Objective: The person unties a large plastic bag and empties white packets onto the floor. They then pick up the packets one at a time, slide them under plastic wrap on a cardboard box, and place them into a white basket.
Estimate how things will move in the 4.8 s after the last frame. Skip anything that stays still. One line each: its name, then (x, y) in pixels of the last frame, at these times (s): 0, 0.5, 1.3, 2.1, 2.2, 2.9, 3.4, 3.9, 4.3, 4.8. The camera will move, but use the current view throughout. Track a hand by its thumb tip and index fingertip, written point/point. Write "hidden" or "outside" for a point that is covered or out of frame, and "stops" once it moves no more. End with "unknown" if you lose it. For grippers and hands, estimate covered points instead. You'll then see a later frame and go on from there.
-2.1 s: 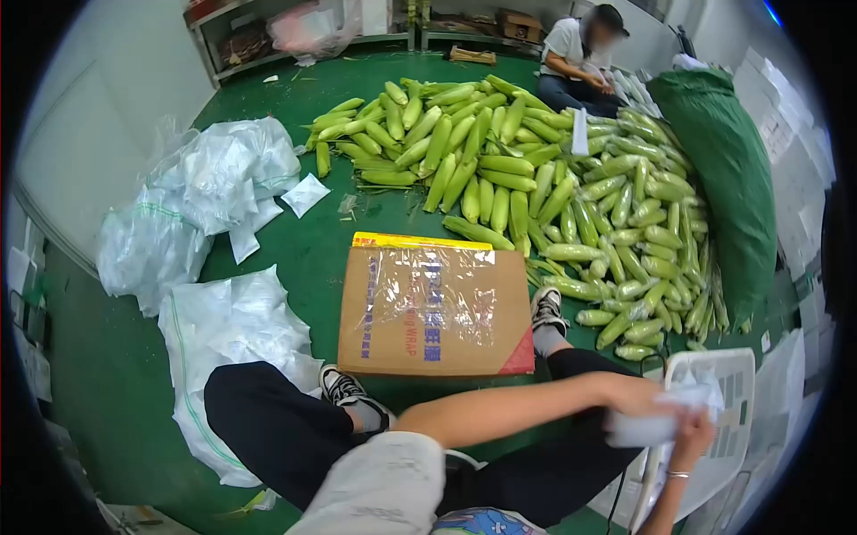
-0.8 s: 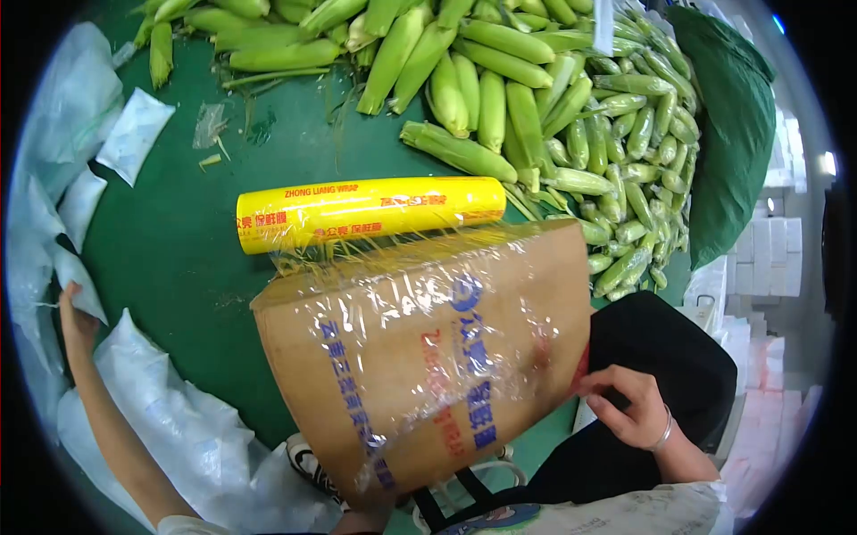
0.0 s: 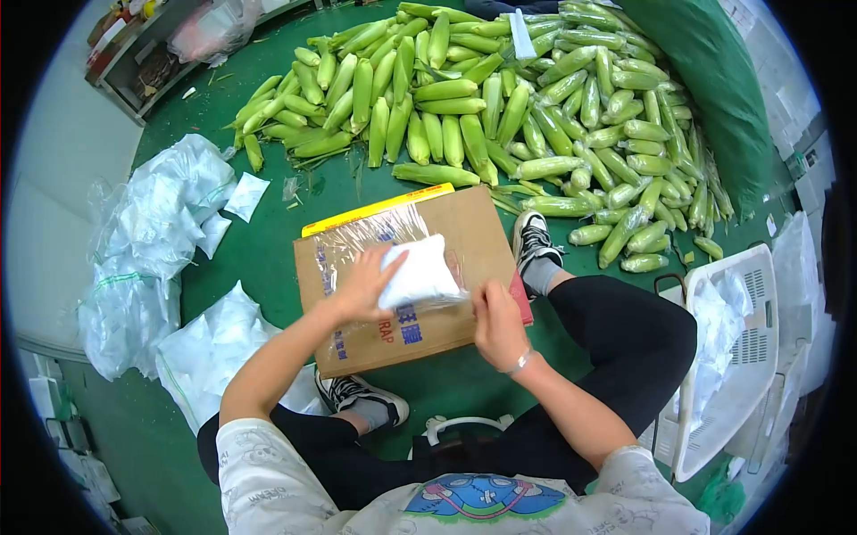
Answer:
white packet: (419, 274) (374, 284) (401, 288) (408, 374) (412, 330) (475, 467) (481, 512) outside outside outside
left hand: (390, 311)/(407, 252) (348, 345)/(325, 329) (387, 292)/(395, 263) (430, 373)/(417, 322) (439, 373)/(417, 323) (474, 441)/(488, 453) (445, 503)/(445, 481) outside (431, 529)/outside (422, 472)/(440, 474)
right hand: (481, 300)/(480, 302) (429, 312)/(391, 264) (456, 272)/(456, 257) (464, 374)/(428, 325) (461, 332)/(426, 301) (411, 345)/(398, 328) (501, 436)/(491, 453) outside/(440, 524) (613, 504)/(625, 516) (557, 528)/(591, 483)

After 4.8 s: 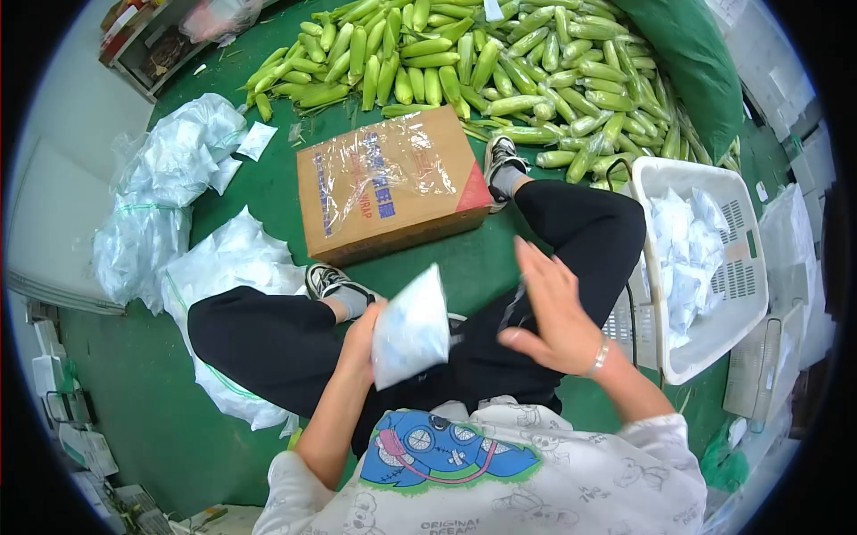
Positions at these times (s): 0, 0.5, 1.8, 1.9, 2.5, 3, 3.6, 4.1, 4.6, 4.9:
white packet: (410, 329) (450, 302) hidden hidden hidden hidden hidden hidden hidden hidden
large green-striped plastic bag of white packets: (234, 270) (234, 270) (234, 270) (234, 270) (254, 332) (265, 326) (254, 330) (268, 319) stops
left hand: (380, 301)/(398, 307) (465, 315)/(427, 293) (178, 311)/(170, 320) (209, 388)/(204, 401) (296, 415)/(306, 416) (283, 449)/(282, 449) (287, 421)/(287, 418) (317, 395)/(317, 394) (313, 403)/(317, 397) (308, 392)/(313, 390)
right hand: (506, 334)/(523, 251) (446, 253)/(461, 253) (340, 164)/(321, 144) (337, 164)/(317, 146) (196, 347)/(191, 348) (287, 403)/(282, 400) (285, 409)/(292, 403) (295, 381)/(293, 376) (310, 393)/(307, 378) (305, 380)/(306, 372)

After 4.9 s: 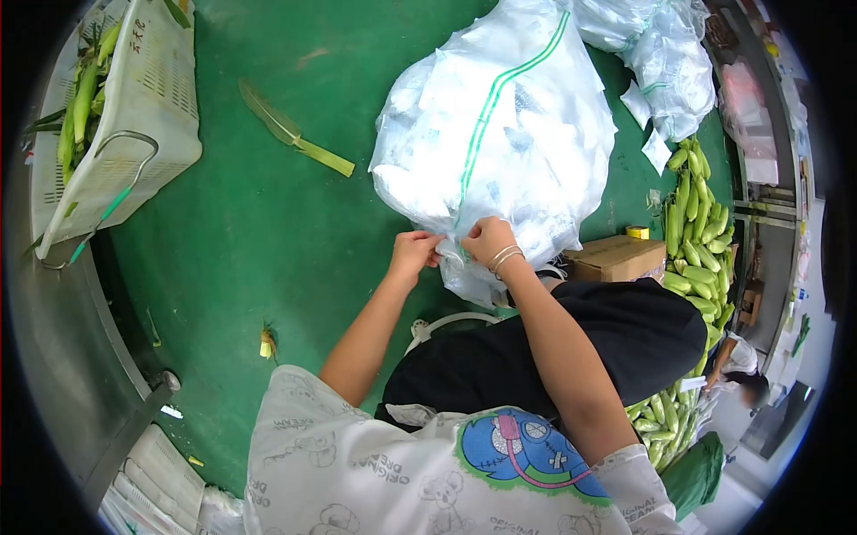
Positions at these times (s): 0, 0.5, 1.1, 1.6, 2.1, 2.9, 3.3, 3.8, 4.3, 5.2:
large green-striped plastic bag of white packets: (493, 144) (492, 147) (492, 144) (493, 149) (493, 147) (493, 146) (495, 146) (509, 139) (529, 147) (501, 136)
left hand: (441, 236)/(442, 242) (427, 238)/(429, 247) (429, 213)/(426, 223) (441, 234)/(440, 221) (437, 239)/(429, 241) (444, 255)/(436, 252) (426, 251)/(415, 257) (438, 240)/(430, 238) (488, 248)/(481, 243) (422, 253)/(430, 248)
right hand: (465, 241)/(474, 242) (440, 264)/(451, 244) (466, 225)/(465, 241) (459, 220)/(462, 238) (461, 219)/(472, 225) (507, 241)/(503, 258) (473, 244)/(470, 263) (410, 239)/(405, 247) (442, 251)/(431, 254) (449, 266)/(448, 266)

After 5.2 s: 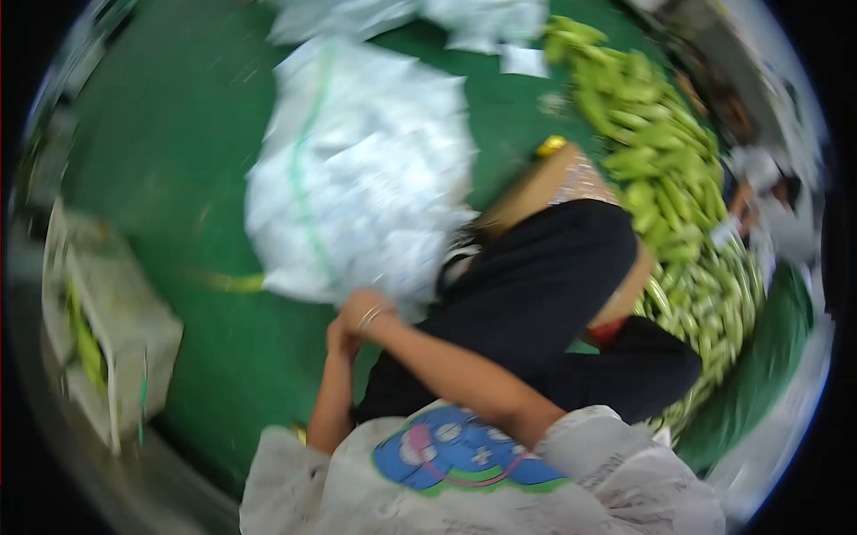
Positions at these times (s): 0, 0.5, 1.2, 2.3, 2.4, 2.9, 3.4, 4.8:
large green-striped plastic bag of white packets: (359, 174) (337, 192) (330, 197) (336, 201) (335, 198) stops
left hand: (348, 311)/(355, 301) (352, 304)/(356, 309) (352, 324)/(355, 334) (354, 312)/(359, 322) (356, 312)/(363, 319) (346, 307)/(351, 310) (354, 315)/(360, 318) (353, 329)/(359, 337)
right hand: (347, 316)/(354, 314) (357, 304)/(371, 306) (348, 311)/(356, 309) (362, 316)/(371, 314) (360, 315)/(371, 313) (349, 317)/(358, 317) (357, 325)/(365, 315) (359, 323)/(368, 320)

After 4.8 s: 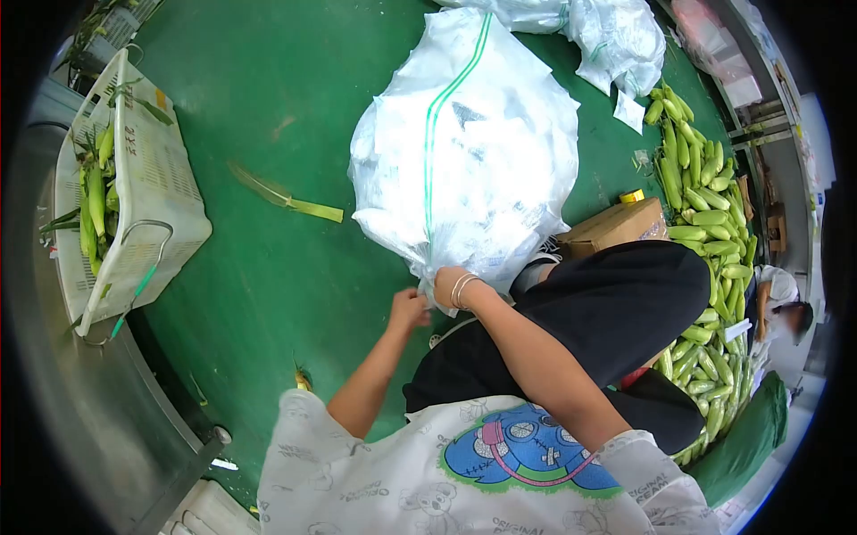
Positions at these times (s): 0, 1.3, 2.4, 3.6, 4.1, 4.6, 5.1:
large green-striped plastic bag of white packets: (465, 154) (466, 154) (466, 137) (473, 153) (473, 153) (473, 153) (461, 173)
left hand: (423, 292)/(425, 303) (424, 284)/(427, 274) (402, 260)/(395, 262) (554, 507)/(525, 520) outside (302, 186)/(311, 208) (322, 200)/(312, 200)
right hand: (436, 288)/(442, 288) (455, 284)/(453, 281) (756, 313)/(751, 320) (706, 418)/(703, 423) (687, 453)/(682, 458) (659, 499)/(651, 503) (405, 285)/(431, 316)

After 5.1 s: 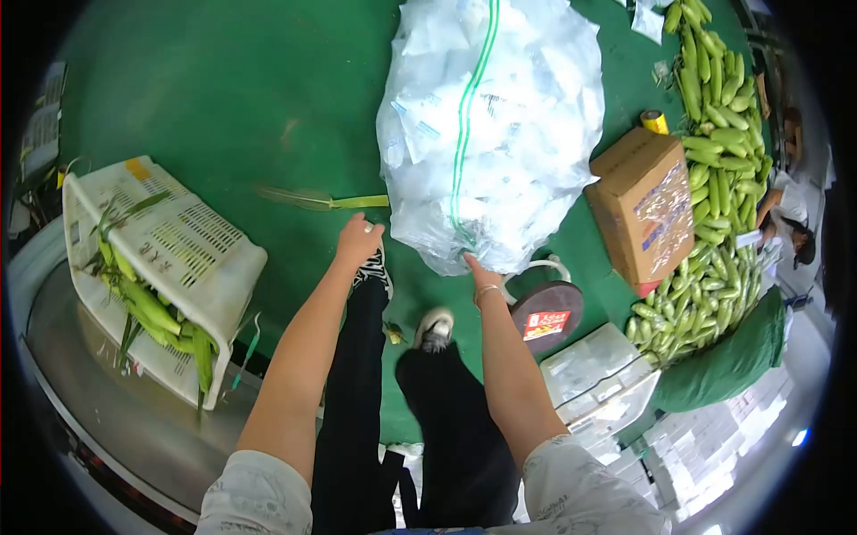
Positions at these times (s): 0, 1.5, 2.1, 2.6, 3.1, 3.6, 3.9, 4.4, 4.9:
large green-striped plastic bag of white packets: (489, 127) (611, 203) (555, 59) (561, 37) (534, 53) (529, 55) (565, 46) (585, 39) (581, 40)

